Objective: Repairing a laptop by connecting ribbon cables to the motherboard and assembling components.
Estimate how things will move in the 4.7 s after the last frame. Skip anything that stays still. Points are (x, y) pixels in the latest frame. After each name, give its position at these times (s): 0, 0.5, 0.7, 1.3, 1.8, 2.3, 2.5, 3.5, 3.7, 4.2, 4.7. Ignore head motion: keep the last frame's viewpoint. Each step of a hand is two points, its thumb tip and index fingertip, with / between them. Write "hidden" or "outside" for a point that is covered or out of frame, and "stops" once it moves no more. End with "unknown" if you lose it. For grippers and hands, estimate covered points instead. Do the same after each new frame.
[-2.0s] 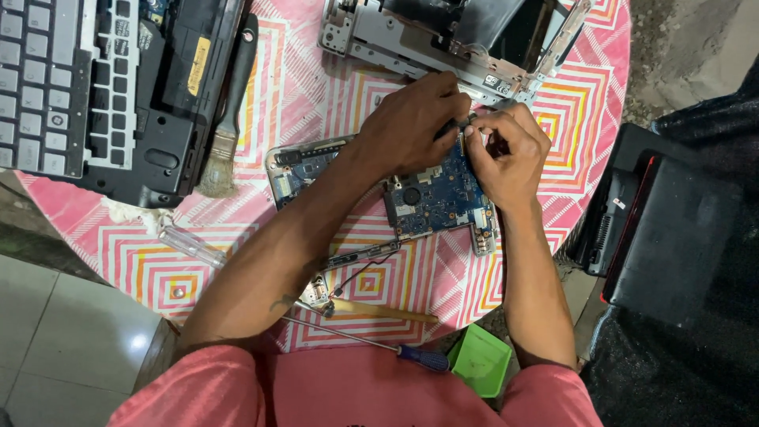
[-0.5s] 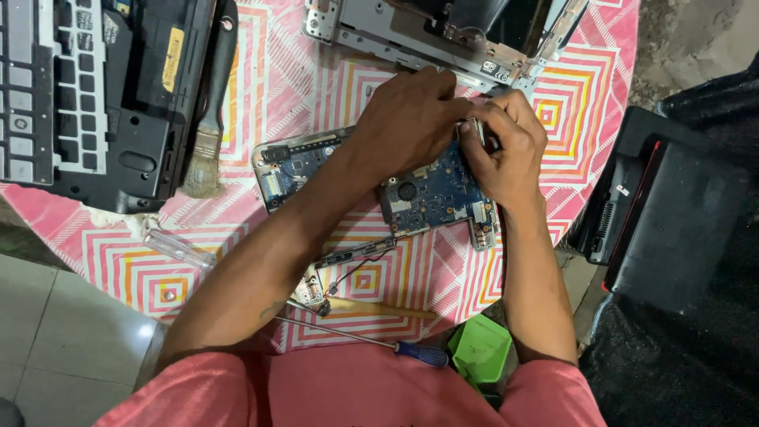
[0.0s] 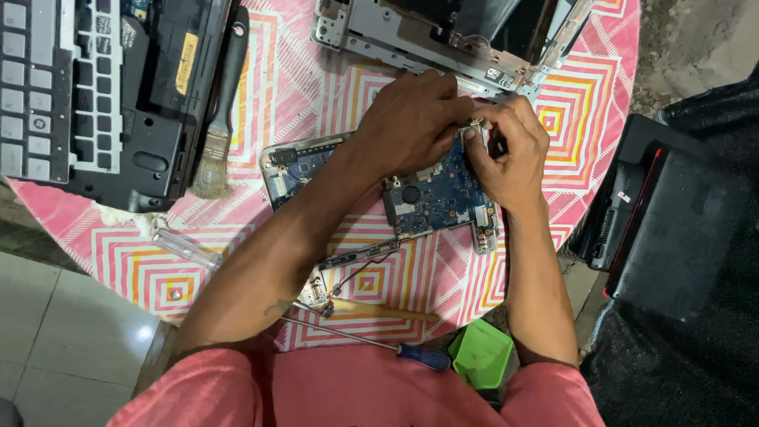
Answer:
left hand: (454, 130)/(463, 113) (450, 136)/(447, 114) (445, 136)/(446, 119) (446, 130)/(450, 126) (441, 134)/(443, 123) (440, 134)/(447, 120) (440, 131)/(448, 112) (464, 93)/(474, 91) (381, 131)/(387, 128) (272, 189)/(287, 164) (274, 185)/(283, 160)
right hand: (475, 125)/(475, 115) (474, 125)/(477, 116) (474, 123)/(476, 119) (473, 125)/(477, 113) (468, 137)/(464, 127) (460, 133)/(460, 122) (461, 133)/(459, 122) (496, 124)/(483, 124) (494, 121)/(484, 124) (481, 125)/(480, 125) (480, 127)/(478, 125)

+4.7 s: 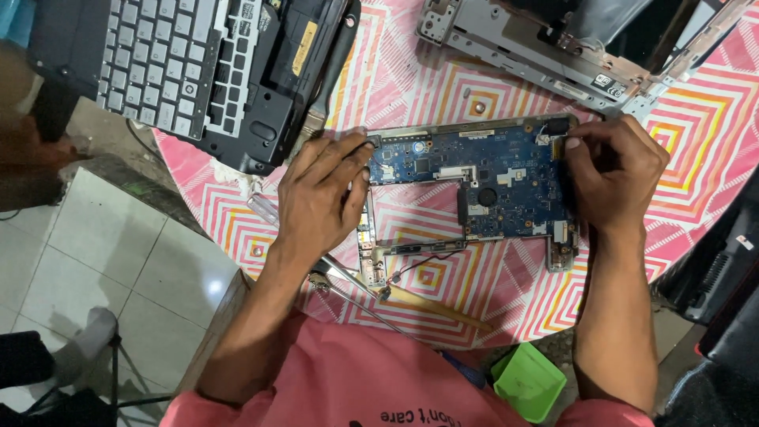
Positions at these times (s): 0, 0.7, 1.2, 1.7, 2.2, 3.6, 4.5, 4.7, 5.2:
left hand: (361, 167)/(373, 145) (365, 167)/(376, 137) (368, 175)/(376, 142) (373, 175)/(376, 147) (364, 188)/(374, 150) (375, 182)/(368, 150) stops
right hand: (577, 136)/(575, 134) (574, 136)/(575, 136) (574, 134)/(575, 135) (571, 136)/(575, 136) (566, 137)/(567, 140) (386, 147)/(377, 140) (381, 149)/(384, 141) (386, 151)/(390, 134) (392, 152)/(388, 135)

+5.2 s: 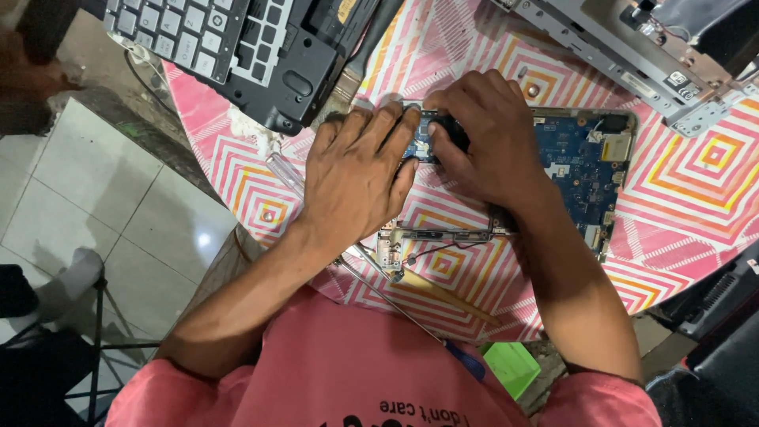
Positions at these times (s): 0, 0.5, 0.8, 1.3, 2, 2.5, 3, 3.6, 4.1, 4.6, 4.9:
left hand: (415, 158)/(415, 107) (414, 161)/(405, 130) (417, 156)/(423, 106) (417, 155)/(417, 111) (419, 157)/(417, 112) (415, 153)/(399, 136) (414, 155)/(397, 140) (413, 158)/(398, 134) (414, 156)/(405, 123) stops

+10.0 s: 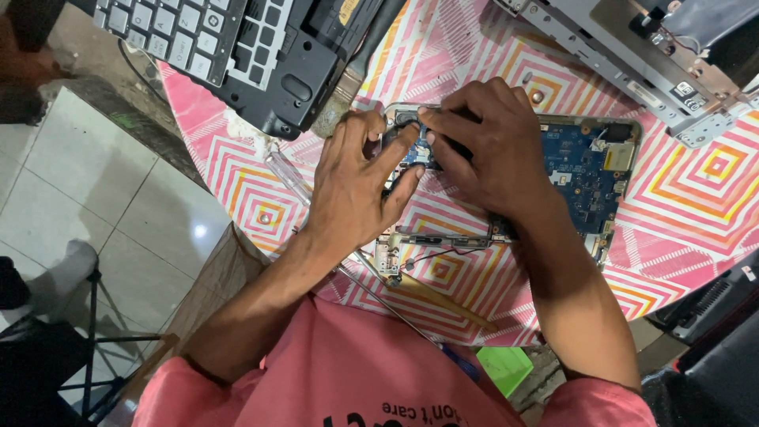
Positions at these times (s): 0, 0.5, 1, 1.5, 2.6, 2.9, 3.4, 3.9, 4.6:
left hand: (417, 164)/(414, 127) (416, 164)/(412, 124) (415, 164)/(411, 125) (417, 165)/(403, 114) (418, 167)/(405, 116) (417, 167)/(402, 114) stops

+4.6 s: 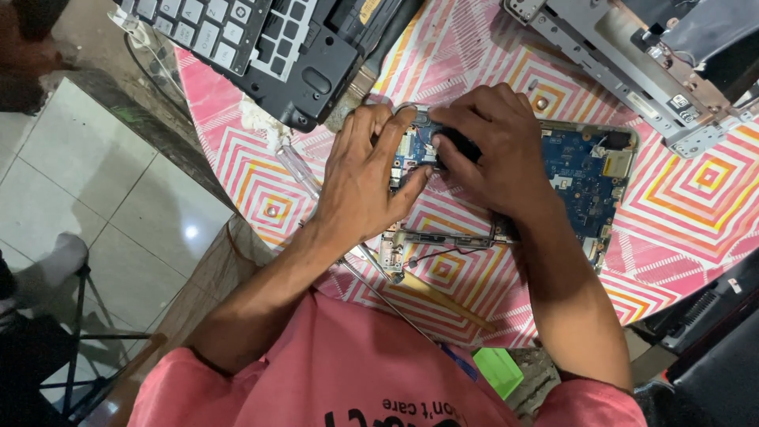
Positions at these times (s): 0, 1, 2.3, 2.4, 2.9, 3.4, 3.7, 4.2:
left hand: (425, 167)/(412, 110) (424, 170)/(409, 113) (422, 168)/(406, 111) (421, 163)/(406, 113) (420, 161)/(407, 112) (418, 157)/(412, 117) (414, 153)/(410, 130) (416, 155)/(410, 120)
right hand: (434, 135)/(432, 114) (433, 137)/(431, 125) (433, 136)/(430, 123) (432, 135)/(430, 123) (431, 137)/(432, 122) (432, 138)/(431, 129) (435, 136)/(434, 120) (435, 139)/(433, 130)

